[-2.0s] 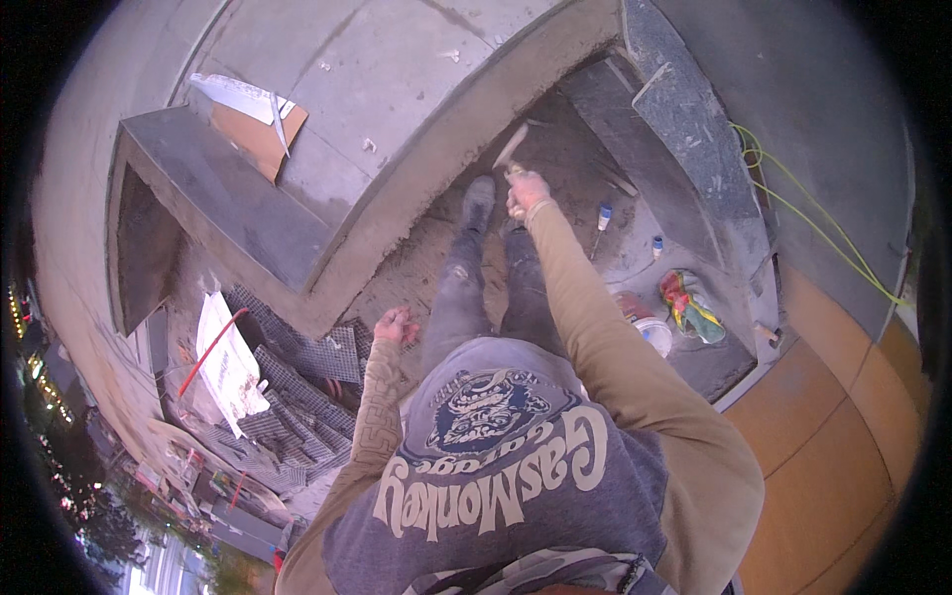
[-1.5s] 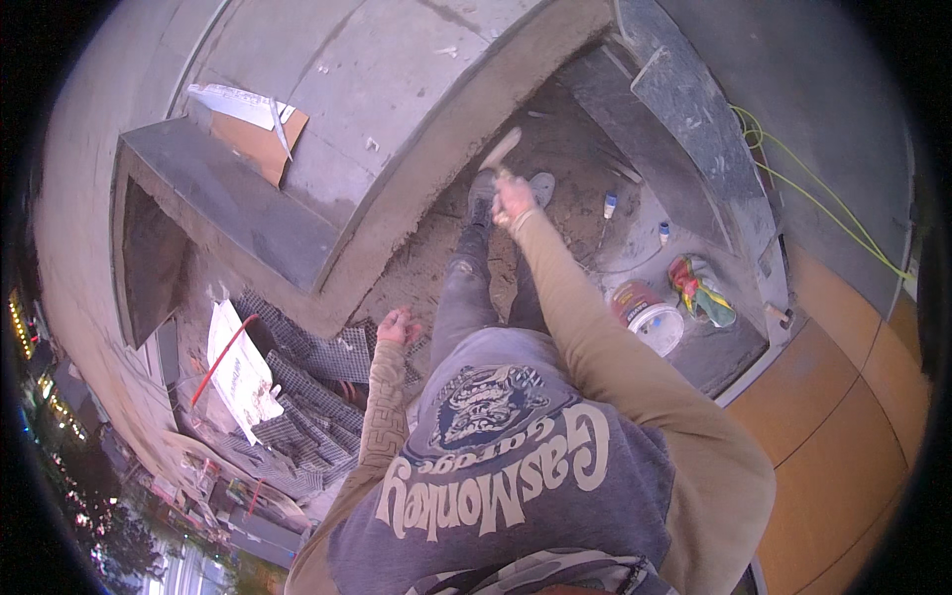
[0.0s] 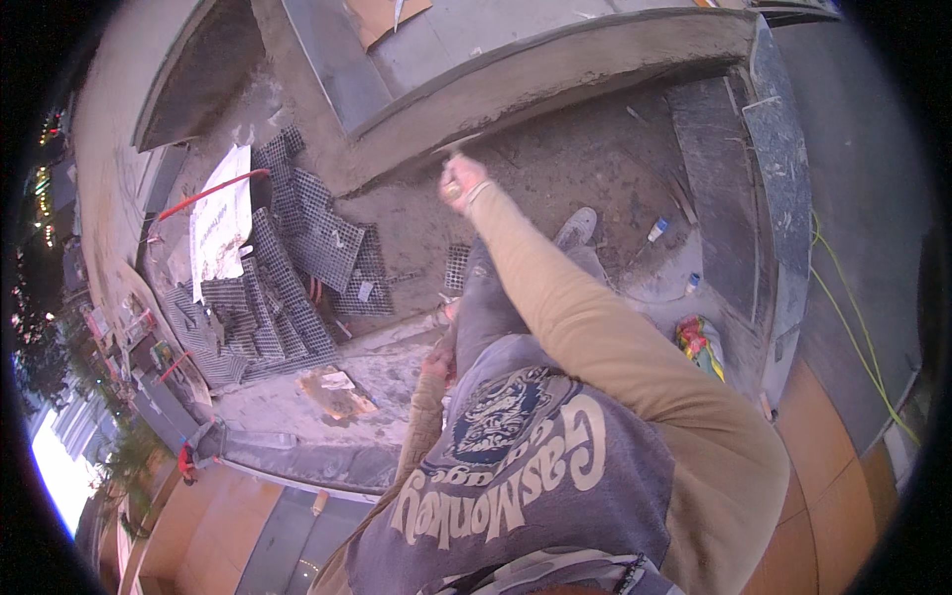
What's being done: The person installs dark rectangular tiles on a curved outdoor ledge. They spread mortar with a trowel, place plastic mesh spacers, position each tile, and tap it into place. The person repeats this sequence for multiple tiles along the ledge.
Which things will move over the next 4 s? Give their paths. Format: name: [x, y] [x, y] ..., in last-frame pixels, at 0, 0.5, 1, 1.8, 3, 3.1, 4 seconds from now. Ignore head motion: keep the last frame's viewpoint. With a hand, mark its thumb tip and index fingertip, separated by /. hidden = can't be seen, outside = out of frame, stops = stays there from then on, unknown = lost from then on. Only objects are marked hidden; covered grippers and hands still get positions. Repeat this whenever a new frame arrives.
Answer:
steel trowel with wooden handle: [455, 146] [476, 137] [468, 171] [347, 255] [679, 237] [701, 246] [682, 267]
small dark marking pen: [437, 310] [410, 313] [406, 319] hidden hidden hidden hidden
left hand: [449, 356]/[452, 353] [409, 314]/[413, 315] [415, 343]/[420, 340] [429, 346]/[433, 342] [401, 304]/[399, 296] [406, 295]/[404, 288] [461, 233]/[462, 239]
right hand: [442, 169]/[449, 172] [454, 161]/[456, 161] [451, 195]/[457, 202] [370, 270]/[375, 269] [648, 226]/[660, 223] [657, 233]/[668, 232] [662, 287]/[665, 287]

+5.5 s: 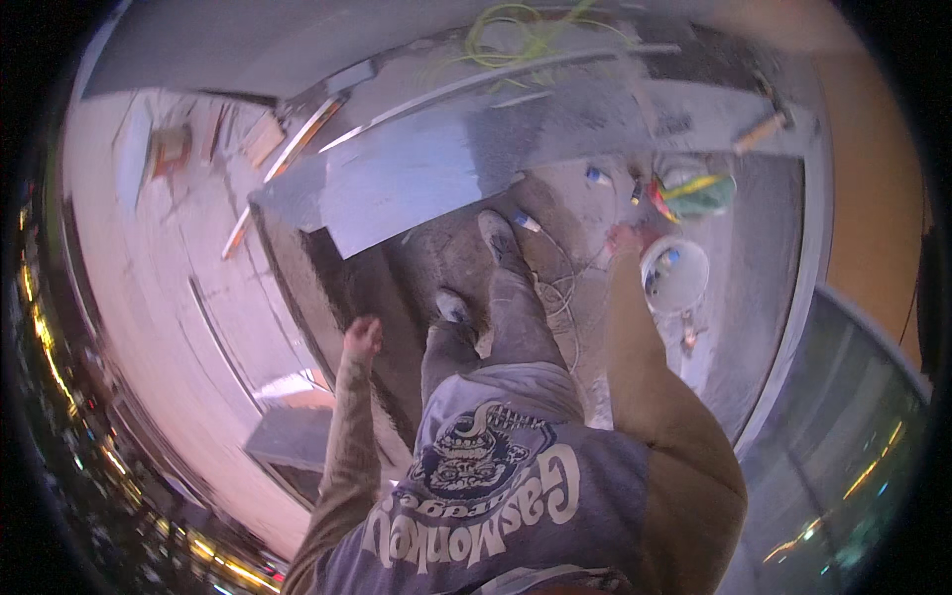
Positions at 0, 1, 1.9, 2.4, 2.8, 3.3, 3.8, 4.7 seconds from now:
dark stone tile with a mitred end: [424, 181] [375, 271] [324, 285] [323, 283] [322, 283] [319, 282] [331, 282] [334, 286]
left hand: [375, 318]/[376, 317] [357, 342]/[365, 328] [345, 362]/[354, 345] [339, 361]/[363, 346] [331, 360]/[369, 357] [333, 359]/[370, 356] [339, 359]/[377, 357] [341, 357]/[373, 348]
right hand: [626, 220]/[623, 220] [423, 211]/[432, 201] [337, 225]/[342, 224] [338, 221]/[343, 220] [340, 226]/[342, 221] [334, 230]/[338, 225] [351, 225]/[355, 223] [347, 212]/[357, 213]

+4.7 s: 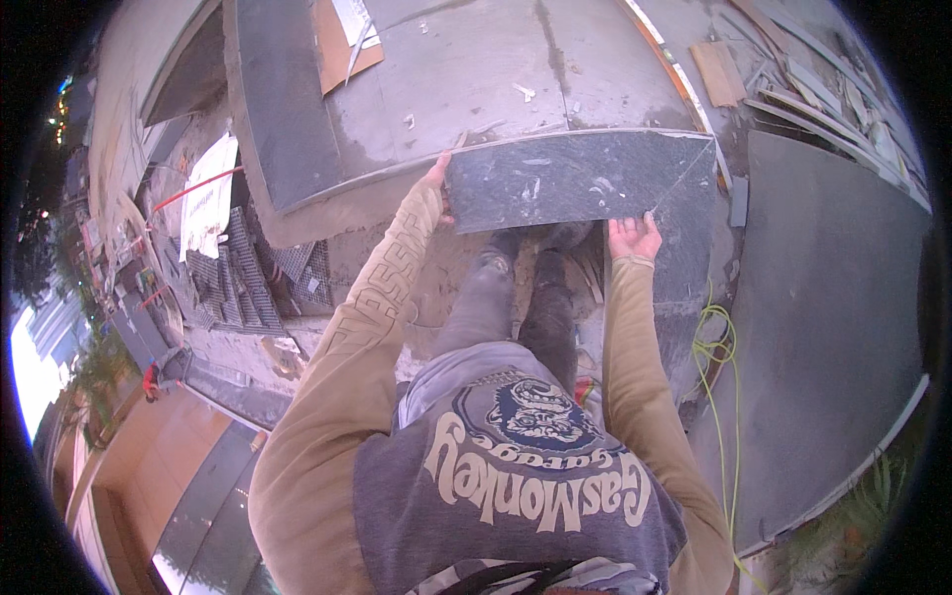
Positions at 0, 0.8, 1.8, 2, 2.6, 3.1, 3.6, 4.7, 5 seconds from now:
dark stone tile with a mitred end: [568, 178] [572, 161] [557, 154] [560, 165] [562, 174] [571, 164] [580, 166] [633, 309] [641, 326]
left hand: [450, 154]/[454, 180] [438, 141]/[439, 172] [425, 144]/[427, 173] [433, 147]/[429, 171] [441, 149]/[443, 179] [438, 146]/[435, 175] [442, 144]/[442, 172] [605, 211]/[589, 216] [629, 238]/[601, 230]
right hand: [648, 214]/[636, 206] [635, 200]/[621, 194] [634, 199]/[609, 192] [640, 208]/[624, 203] unknown

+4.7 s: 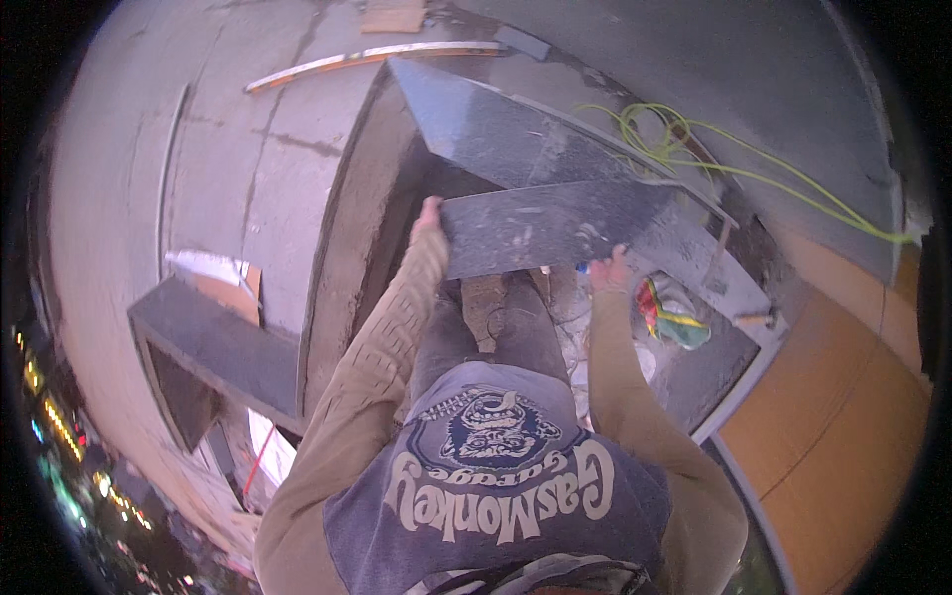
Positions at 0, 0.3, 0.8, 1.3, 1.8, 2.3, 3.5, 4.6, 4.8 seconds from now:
dark stone tile with a mitred end: [547, 226] [581, 226] [582, 212] [580, 218] [580, 218] [580, 218] [580, 218] hidden hidden
small dark marking pen: hidden hidden hidden [451, 230] [441, 319] hidden hidden [328, 528] hidden
left hand: [439, 198]/[450, 212] [484, 188]/[473, 208] [488, 184]/[477, 204] [476, 228]/[466, 229] [436, 327]/[456, 306] [475, 306]/[455, 289] [468, 485]/[435, 485] [330, 554]/[324, 545] [294, 522]/[289, 515]
right hand: [621, 244]/[611, 242] [647, 255]/[635, 254] [650, 243]/[638, 242] [629, 259]/[620, 266] [455, 329]/[444, 322] [461, 287]/[448, 305] [434, 429]/[439, 432] [319, 510]/[327, 503] [268, 409]/[275, 411]

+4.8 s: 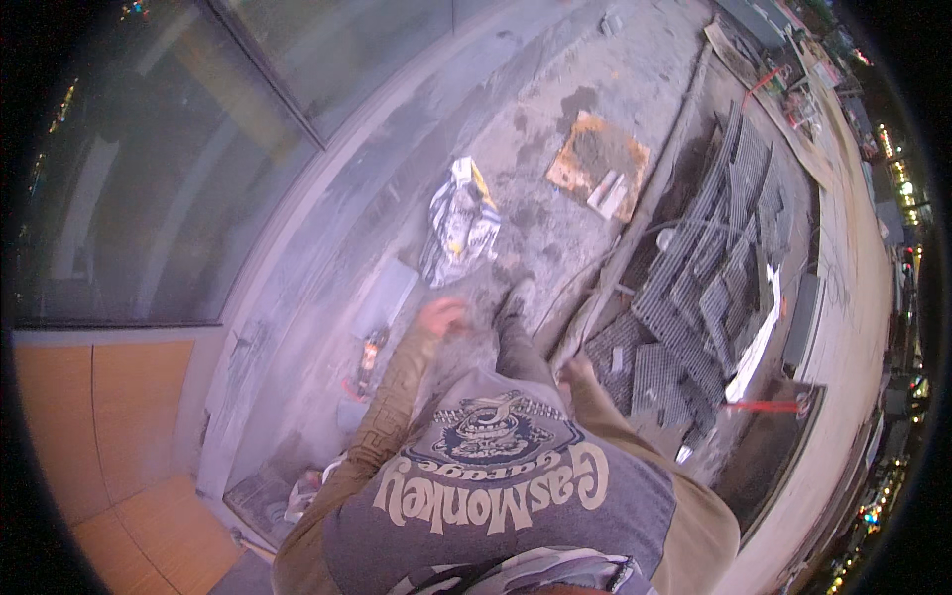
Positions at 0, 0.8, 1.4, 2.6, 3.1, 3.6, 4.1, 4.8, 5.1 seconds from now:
left hand: [457, 314]/[465, 306] [357, 151]/[333, 156] [443, 32]/[433, 26] [413, 88]/[402, 89] [531, 42]/[528, 44] [534, 81]/[532, 85] [487, 164]/[486, 171] [530, 105]/[530, 110] [542, 131]/[541, 137]
right hand: [568, 357]/[559, 360] [571, 189]/[565, 194] [514, 82]/[513, 88] [572, 137]/[570, 141] [589, 109]/[577, 115] [572, 97]/[565, 101] [559, 162]/[559, 169] [576, 240]/[573, 247] [563, 253]/[560, 257]

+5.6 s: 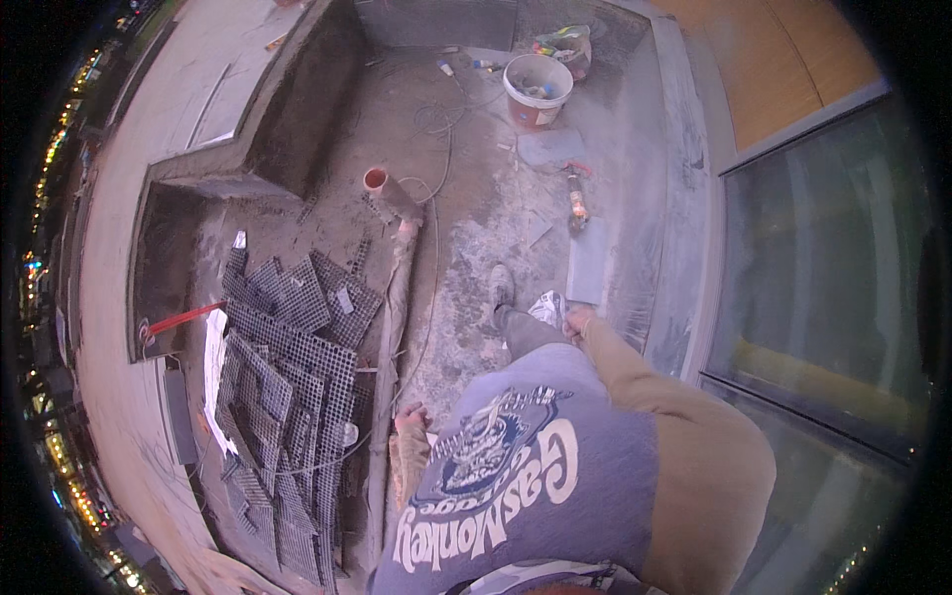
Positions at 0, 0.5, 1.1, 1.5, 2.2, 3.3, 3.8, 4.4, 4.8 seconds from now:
grey extension cable with blue plugs: [439, 134] [439, 134] [439, 134] [439, 134] [468, 176] [463, 153] [506, 150] [508, 145] [491, 98]
left hand: [424, 408]/[420, 401] [417, 297]/[420, 303] [477, 168]/[479, 174] [495, 172]/[496, 174] [434, 92]/[439, 95] [470, 110]/[475, 109] [484, 125]/[486, 126] [420, 121]/[422, 118] [411, 36]/[417, 37]
right hand: [566, 318]/[565, 327] [584, 239]/[582, 247] [541, 205]/[540, 209] [512, 172]/[519, 170] [549, 158]/[550, 167] [487, 99]/[492, 112] [543, 110]/[554, 120] [674, 136]/[675, 154] [697, 150]/[693, 157]

